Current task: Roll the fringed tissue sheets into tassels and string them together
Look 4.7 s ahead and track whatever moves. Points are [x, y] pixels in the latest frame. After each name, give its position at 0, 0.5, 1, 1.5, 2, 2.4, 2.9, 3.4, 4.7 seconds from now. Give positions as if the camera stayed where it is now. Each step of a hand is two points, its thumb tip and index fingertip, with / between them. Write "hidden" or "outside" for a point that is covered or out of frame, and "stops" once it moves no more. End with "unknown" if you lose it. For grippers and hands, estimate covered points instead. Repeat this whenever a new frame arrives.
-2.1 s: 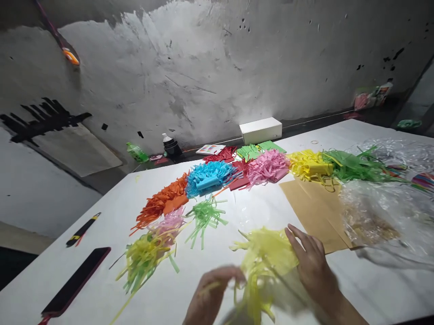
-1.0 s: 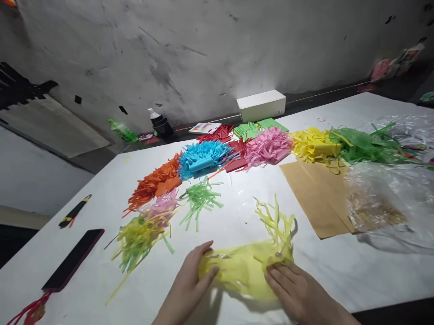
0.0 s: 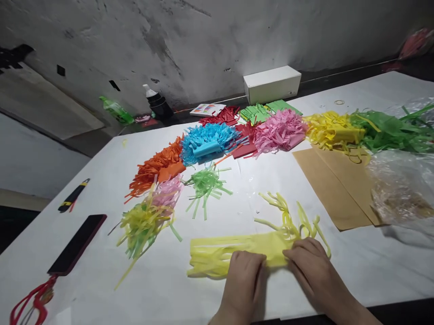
yellow fringed tissue sheet: [266, 248] [269, 244] [268, 251] [269, 255] [267, 252] [264, 251] [266, 260] [269, 257] [273, 256]
left hand: [259, 264]/[267, 263] [254, 238]/[256, 246] [259, 254]/[264, 246] [258, 262]/[268, 262] [251, 257]/[258, 264] [249, 246]/[251, 253] [262, 260]/[262, 268] [253, 253]/[257, 259] [256, 256]/[263, 264]
right hand: [295, 258]/[285, 259] [289, 236]/[285, 232] [286, 258]/[275, 255] [305, 258]/[302, 240] [289, 252]/[286, 257] [281, 251]/[273, 249] [290, 260]/[277, 263] [291, 247]/[286, 249] [292, 246]/[287, 253]

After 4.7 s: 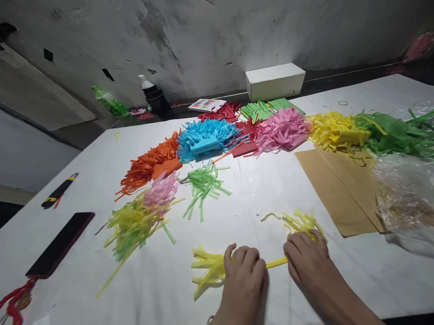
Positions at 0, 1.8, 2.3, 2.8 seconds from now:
yellow fringed tissue sheet: [274, 263] hidden hidden [368, 259]
left hand: [256, 262]/[263, 271] outside outside [418, 249]/[382, 242]

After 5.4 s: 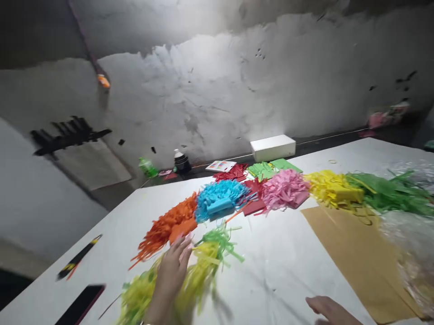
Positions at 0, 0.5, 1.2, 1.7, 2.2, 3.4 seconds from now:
stack of pink fringed tissue: [285, 190] [284, 183] [287, 181] [301, 229] [294, 245] [290, 251]
left hand: [198, 243]/[195, 241] [300, 204]/[302, 199] [295, 187]/[292, 183] [288, 208]/[285, 211] [276, 243]/[273, 246] [267, 248]/[272, 241]

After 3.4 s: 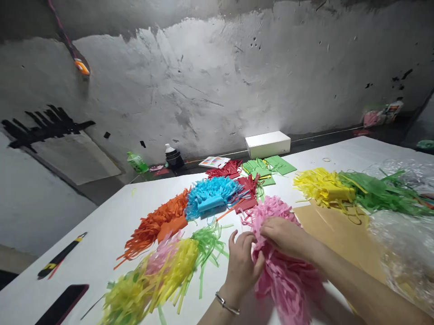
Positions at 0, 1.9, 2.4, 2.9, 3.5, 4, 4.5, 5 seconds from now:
stack of pink fringed tissue: [279, 253] [241, 286] [265, 181] [283, 187] stops
pink fringed tissue sheet: hidden hidden hidden [357, 280] outside outside outside outside
left hand: [256, 250]/[261, 244] [196, 256]/[200, 259] [261, 163]/[259, 161] [306, 215]/[304, 213] outside outside outside outside

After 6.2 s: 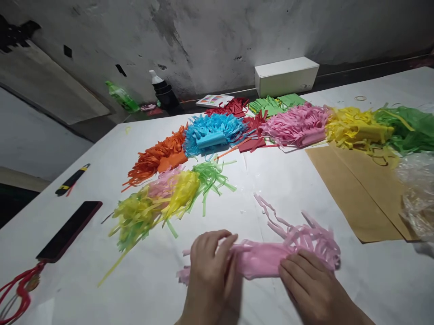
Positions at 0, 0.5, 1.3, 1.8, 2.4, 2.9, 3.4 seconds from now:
pink fringed tissue sheet: [262, 259] [271, 271] [265, 268] [269, 276] [267, 275] [272, 283] [276, 283]
left hand: [240, 255]/[247, 245] [251, 278]/[262, 279] [251, 273]/[260, 276] [252, 278]/[259, 288] [256, 275]/[262, 280] [257, 278]/[261, 290] [258, 273]/[261, 284]
right hand: [298, 277]/[277, 273] [301, 274]/[288, 273] [289, 274]/[272, 278] [298, 272]/[287, 277] [289, 277]/[274, 279] [297, 283]/[286, 291] [299, 282]/[298, 290]

